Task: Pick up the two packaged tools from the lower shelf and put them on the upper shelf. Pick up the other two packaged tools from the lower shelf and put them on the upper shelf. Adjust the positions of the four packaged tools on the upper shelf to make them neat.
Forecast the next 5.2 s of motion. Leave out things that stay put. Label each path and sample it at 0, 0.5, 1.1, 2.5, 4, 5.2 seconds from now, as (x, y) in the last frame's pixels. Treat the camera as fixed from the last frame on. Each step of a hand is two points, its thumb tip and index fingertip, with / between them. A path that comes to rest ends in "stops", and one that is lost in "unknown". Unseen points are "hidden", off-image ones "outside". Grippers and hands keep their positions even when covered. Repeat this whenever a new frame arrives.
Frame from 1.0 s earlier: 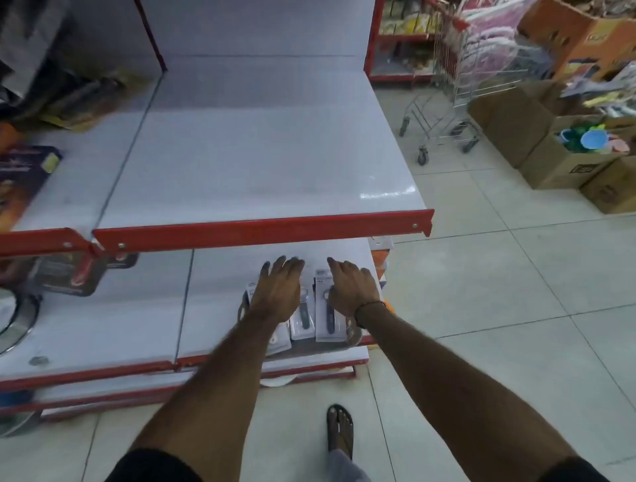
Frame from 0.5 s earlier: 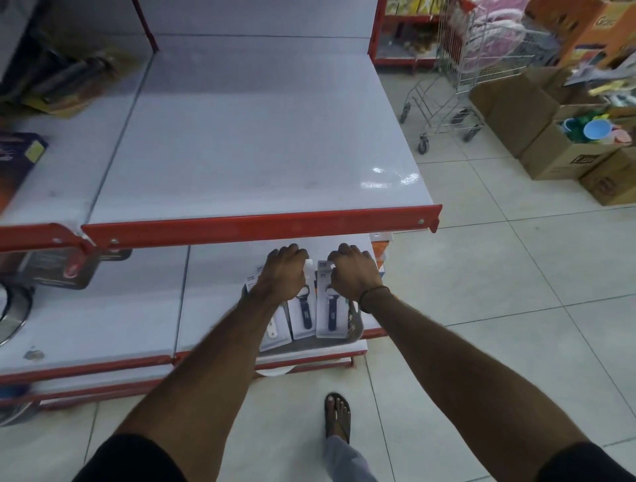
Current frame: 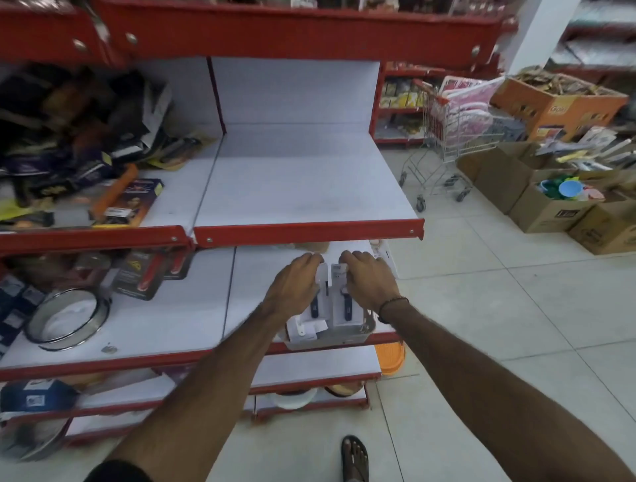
packaged dark-handled bottle opener: (314, 297) (252, 194) (249, 203) (253, 206) stops
packaged dark-handled bottle opener: (346, 297) (313, 197) (284, 197) (286, 207) stops
packaged white-handled bottle opener: (301, 326) (301, 326) (301, 326) (299, 314) (302, 244) (316, 212)
packaged white-handled bottle opener: hidden (314, 309) (314, 309) (316, 310) (350, 250) (354, 209)
left hand: (314, 282)/(321, 260) (241, 155)/(257, 150) (241, 169)/(252, 163) (293, 309)/(289, 286) (290, 204)/(299, 199) (297, 176)/(301, 169)
right hand: (351, 271)/(343, 261) (321, 147)/(313, 146) (287, 163)/(281, 160) (322, 293)/(318, 282) (353, 209)/(349, 209) (344, 164)/(345, 169)

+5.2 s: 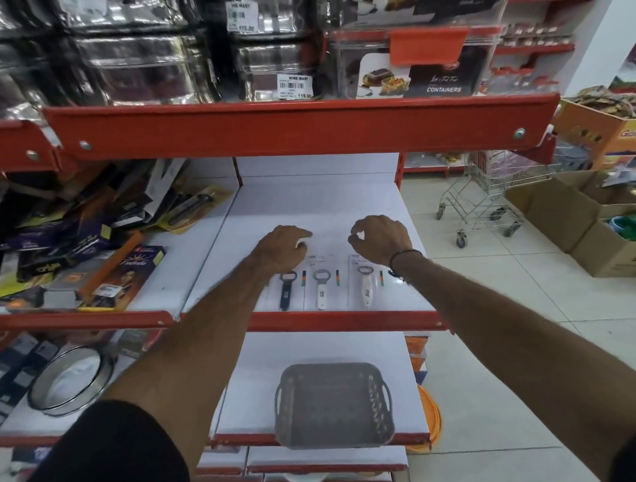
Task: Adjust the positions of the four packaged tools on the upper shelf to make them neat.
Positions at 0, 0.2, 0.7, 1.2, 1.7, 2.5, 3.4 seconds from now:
packaged dark-handled bottle opener: (286, 285) (286, 285) (281, 286) (280, 286) (279, 287) (279, 299) (279, 299)
left hand: (299, 247)/(306, 237) (258, 268)/(269, 248) (240, 298)/(253, 266) (262, 289)/(268, 255) (274, 306)/(282, 273) (311, 311)/(312, 275) (311, 310)/(312, 277)
right hand: (354, 235)/(357, 239) (307, 268)/(312, 241) (281, 302)/(282, 271) (294, 296)/(294, 258) (321, 303)/(317, 268) (369, 303)/(361, 262) (359, 309)/(348, 264)

